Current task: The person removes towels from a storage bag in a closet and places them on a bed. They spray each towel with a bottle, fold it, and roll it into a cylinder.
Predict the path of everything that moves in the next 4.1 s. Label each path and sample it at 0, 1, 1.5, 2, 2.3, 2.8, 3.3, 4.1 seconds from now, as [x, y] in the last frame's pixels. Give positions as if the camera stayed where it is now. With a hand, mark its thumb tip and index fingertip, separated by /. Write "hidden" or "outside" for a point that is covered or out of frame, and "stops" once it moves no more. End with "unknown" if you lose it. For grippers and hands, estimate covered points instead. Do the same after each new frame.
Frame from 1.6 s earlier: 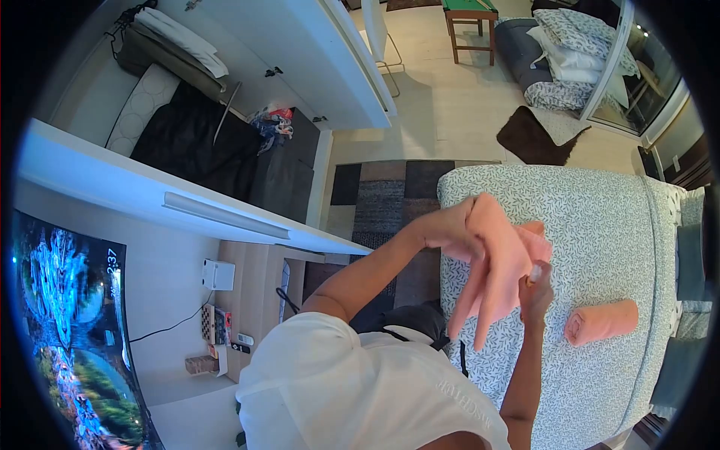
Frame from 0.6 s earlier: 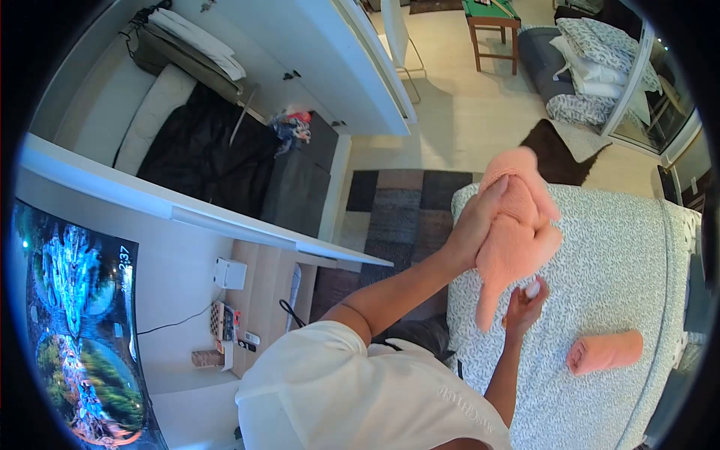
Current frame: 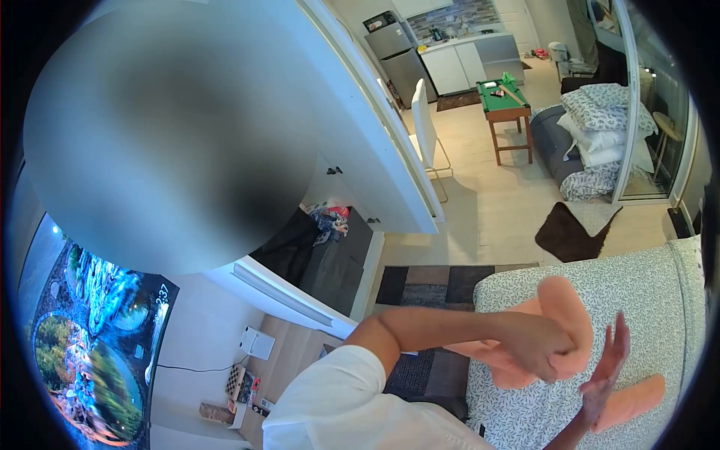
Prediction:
peach bath towel: [540, 332] [605, 418] outside [634, 364] [627, 316] [539, 375] [548, 341] [559, 342]

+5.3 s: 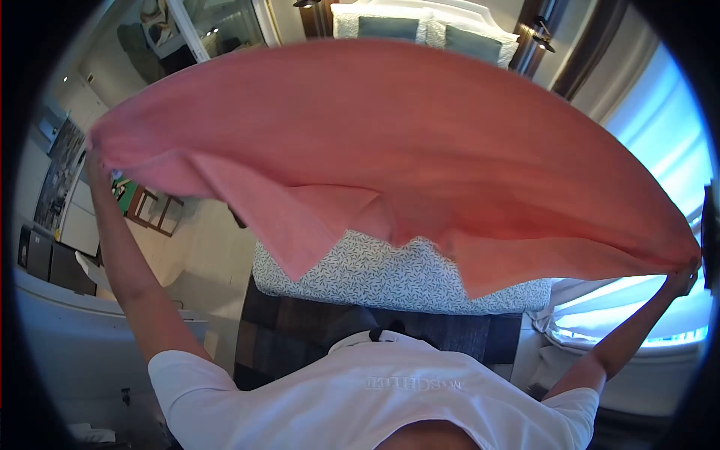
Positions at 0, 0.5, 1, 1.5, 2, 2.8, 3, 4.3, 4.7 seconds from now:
peach bath towel: [388, 152] [395, 359] [409, 287] [470, 266] [466, 155] [413, 133] [394, 122] [417, 125] [339, 131]
left hand: [102, 135]/[102, 129] [66, 135]/[71, 127] [491, 160]/[502, 135] [367, 358]/[455, 320] [248, 165]/[254, 144] [153, 44]/[149, 35] [110, 72]/[115, 63] [276, 120]/[282, 86] [205, 52]/[199, 38]

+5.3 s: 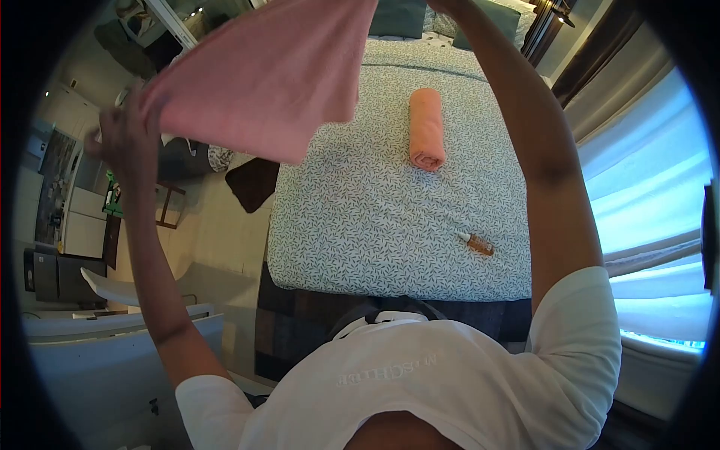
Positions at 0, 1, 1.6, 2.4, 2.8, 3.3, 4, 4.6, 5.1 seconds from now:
peach bath towel: hidden [364, 211] [353, 193] [353, 193] [353, 193] [368, 195] [361, 187] [354, 188] [366, 196]
amber spray bottle: [477, 243] [432, 234] [372, 204] [378, 205] [420, 215] [466, 227] stops

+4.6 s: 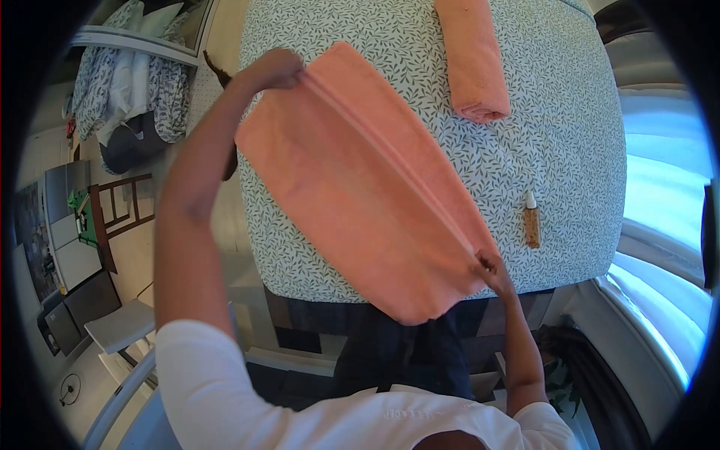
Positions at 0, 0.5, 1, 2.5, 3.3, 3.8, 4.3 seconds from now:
peach bath towel: [366, 186] [385, 184] [385, 190] [378, 213] [352, 175] [344, 172] [340, 163]
left hand: [286, 81]/[290, 79] [346, 56]/[352, 54] [349, 190]/[323, 178] [412, 295]/[408, 278] [393, 236]/[383, 218] [388, 220]/[389, 200] [355, 236]/[357, 206]
right hand: [468, 272]/[470, 269] [481, 256]/[483, 249] [483, 250]/[494, 241] [451, 265]/[437, 251] [434, 242]/[404, 229] [411, 226]/[394, 213] [396, 219]/[379, 190]

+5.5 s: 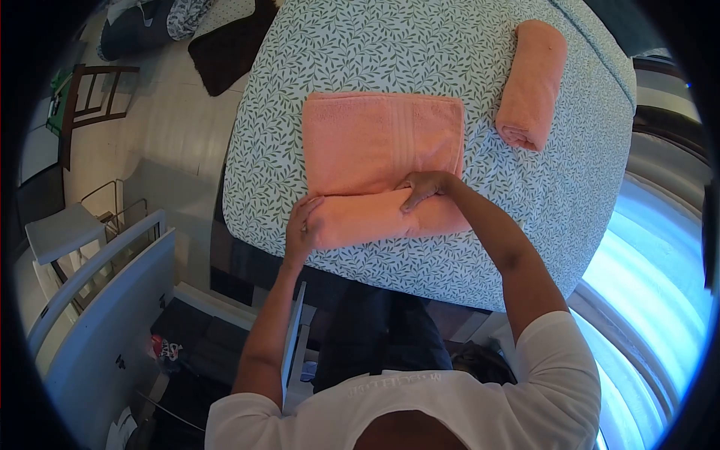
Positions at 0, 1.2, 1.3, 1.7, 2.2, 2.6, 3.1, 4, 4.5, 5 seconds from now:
peach bath towel: [385, 174] [386, 136] [385, 135] [382, 117] [380, 105] [405, 145] [599, 123] [580, 93] [589, 106] [581, 110]
left hand: [330, 222]/[320, 199] [344, 169]/[361, 132] [344, 166]/[358, 131] [355, 145]/[353, 99] [299, 82]/[280, 76] [313, 144]/[343, 125] [572, 59]/[573, 61] [557, 45]/[555, 43] [595, 62]/[566, 41] [578, 53]/[551, 51]
right hand: [405, 215]/[393, 203] [405, 170]/[379, 123] [409, 167]/[385, 123] [410, 135]/[381, 105] [404, 116]/[377, 81] [438, 165]/[418, 141] [614, 158]/[593, 121] [591, 111]/[592, 74] [588, 114]/[590, 73] [585, 124]/[587, 83]

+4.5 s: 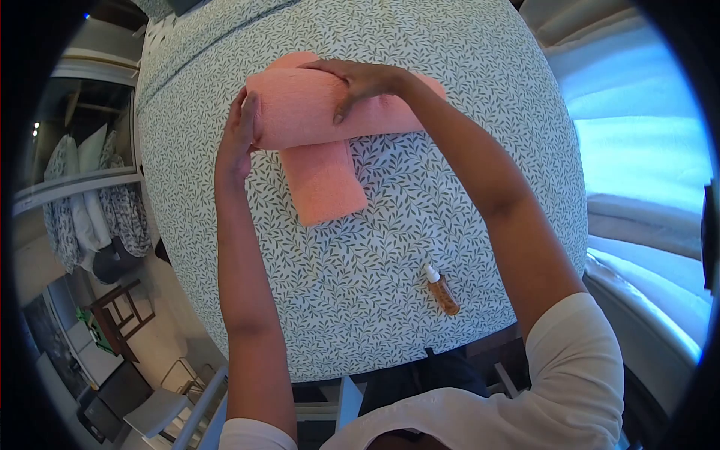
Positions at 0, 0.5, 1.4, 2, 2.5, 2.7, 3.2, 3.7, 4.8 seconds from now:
peach bath towel: [340, 107] [349, 114] [432, 172] [464, 184] [462, 202] [467, 220] [460, 215] [459, 210] [450, 174]
left hand: [250, 92]/[247, 92] [245, 102]/[266, 107] [392, 136]/[419, 132] [425, 179]/[402, 151] [441, 260]/[437, 236] [448, 280]/[454, 269] [432, 283]/[436, 252] [429, 263]/[428, 226] [433, 218]/[431, 174]
right hand: [341, 123]/[304, 69] [354, 136]/[316, 82] [443, 142]/[431, 126] [463, 229]/[447, 200] [502, 236]/[494, 213] [506, 266]/[504, 257] [495, 263]/[479, 238] [475, 247]/[456, 226] [467, 196]/[436, 171]

